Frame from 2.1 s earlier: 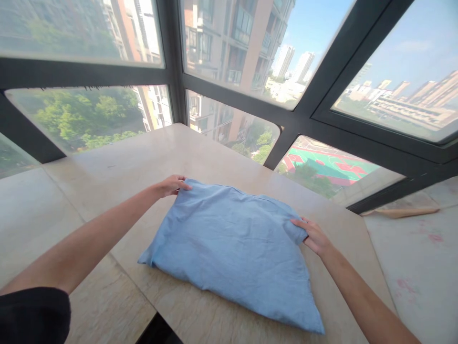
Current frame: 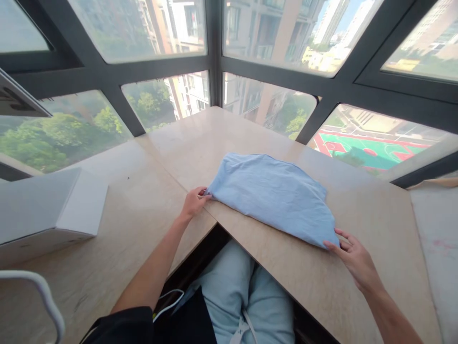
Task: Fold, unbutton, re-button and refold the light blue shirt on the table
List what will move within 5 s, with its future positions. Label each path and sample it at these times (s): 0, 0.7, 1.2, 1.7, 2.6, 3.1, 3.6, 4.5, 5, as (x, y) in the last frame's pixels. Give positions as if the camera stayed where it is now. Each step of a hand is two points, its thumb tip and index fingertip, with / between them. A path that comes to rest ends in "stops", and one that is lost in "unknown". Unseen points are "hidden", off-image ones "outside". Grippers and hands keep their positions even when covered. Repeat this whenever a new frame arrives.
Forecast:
light blue shirt: (270, 195) (265, 198) (256, 211) (261, 210) stops
left hand: (210, 195)/(210, 191) (210, 198)/(204, 198) (197, 210)/(191, 206) (232, 168)/(225, 170) (267, 181)/(266, 171) (252, 178)/(251, 168) (228, 173)/(230, 165) (271, 195)/(266, 184) (239, 189)/(236, 179)
right hand: (325, 239)/(332, 229) (328, 249)/(328, 240) (333, 275)/(333, 275) (319, 200)/(316, 207) (265, 183)/(267, 174) (286, 190)/(290, 182) (308, 197)/(311, 190) (256, 206)/(260, 193) (283, 218)/(289, 205)

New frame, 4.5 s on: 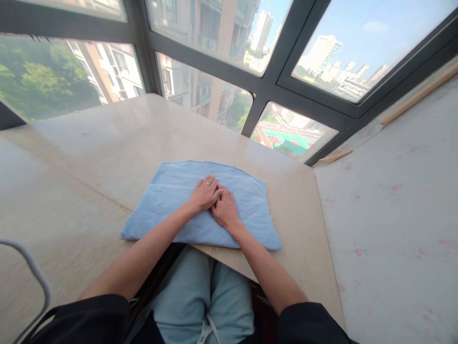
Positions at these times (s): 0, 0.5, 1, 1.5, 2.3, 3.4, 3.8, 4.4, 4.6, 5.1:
light blue shirt: (206, 204) (206, 204) (206, 204) (206, 204) (206, 204) (206, 204) (206, 204) (209, 206) (209, 203) (219, 202)
left hand: (221, 189)/(217, 179) (188, 189)/(184, 178) (175, 190)/(176, 183) (167, 193)/(163, 179) unknown
right hand: (208, 203)/(211, 189) (234, 208)/(238, 195) (243, 212)/(245, 198) (246, 213)/(249, 198) (241, 215)/(246, 201) (243, 240)/(243, 219) (244, 229)/(244, 217) (169, 199)/(167, 189) (158, 191)/(156, 181) (160, 185)/(165, 175)

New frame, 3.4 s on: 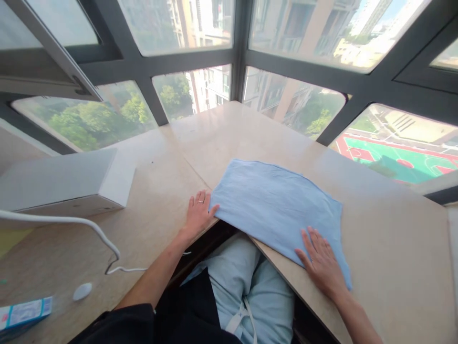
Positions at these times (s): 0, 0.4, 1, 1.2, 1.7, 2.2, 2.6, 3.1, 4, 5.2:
light blue shirt: (281, 210) (281, 210) (269, 201) (269, 199) (278, 202) (280, 205) (280, 205) (289, 210) (309, 226) hidden
left hand: (217, 206)/(210, 194) (210, 205)/(204, 199) (214, 199)/(208, 195) (220, 199)/(215, 193) (240, 202)/(242, 190) (249, 214)/(259, 201) (241, 218)/(249, 199) (266, 214)/(281, 193) (357, 271)/(353, 253) (298, 246)/(317, 225)
right hand: (298, 251)/(301, 230) (302, 241)/(302, 229) (239, 186)/(238, 178) (231, 178)/(230, 170) (232, 174)/(236, 167) (240, 174)/(244, 171) (246, 171)/(248, 171) (274, 169)/(275, 173) (336, 202)/(331, 201) unknown

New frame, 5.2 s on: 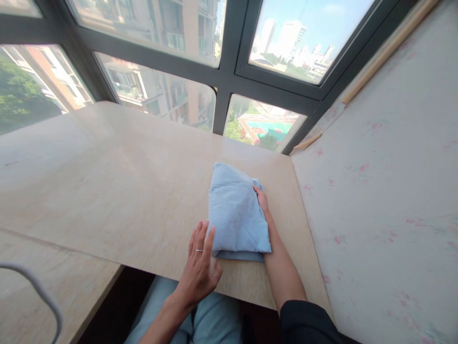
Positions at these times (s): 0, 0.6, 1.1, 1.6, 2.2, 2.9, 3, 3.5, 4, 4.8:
light blue shirt: hidden (231, 213) (212, 220) (216, 221) (214, 221) (214, 223) (214, 223) (218, 224) stops
left hand: (214, 256)/(216, 230) (194, 253)/(208, 229) (172, 263)/(190, 242) (179, 262)/(201, 262) (192, 183)/(194, 182) (205, 179)/(202, 187) (207, 182)/(205, 188) (209, 188)/(202, 188) (200, 186)/(196, 190) (199, 231)/(192, 235)

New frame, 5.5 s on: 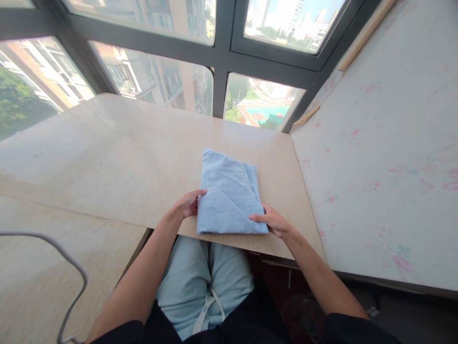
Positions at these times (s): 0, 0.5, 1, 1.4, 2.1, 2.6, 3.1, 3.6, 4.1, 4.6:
left hand: (208, 193)/(206, 196) (208, 194)/(204, 192) (206, 236)/(210, 208) (193, 230)/(209, 208) (197, 228)/(207, 220) (203, 210)/(204, 210) (200, 208)/(203, 213) (200, 208)/(203, 213) (200, 209)/(204, 213) (208, 206)/(221, 200)
right hand: (250, 217)/(248, 208) (257, 220)/(257, 214) (245, 176)/(251, 168) (238, 172)/(243, 174) (239, 166)/(240, 162) (236, 168)/(235, 171) (237, 165)/(237, 164) (243, 161)/(241, 164) (234, 180)/(237, 176) (232, 183)/(231, 188)

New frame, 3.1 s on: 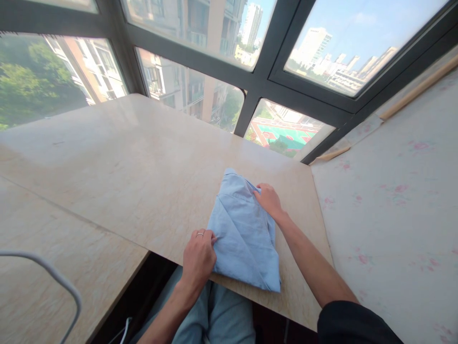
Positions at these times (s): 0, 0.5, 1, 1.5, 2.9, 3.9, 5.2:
left hand: (211, 237)/(214, 243) (211, 238)/(213, 243) (211, 239)/(214, 244) (221, 237)/(235, 231) (229, 219)/(230, 217) (230, 223)/(232, 208) (232, 224)/(233, 215)
right hand: (255, 191)/(255, 190) (263, 189)/(259, 192) (251, 209)/(254, 204) (250, 213)/(247, 217) (248, 188)/(245, 192) (235, 178)/(233, 176) (227, 199)/(228, 194)

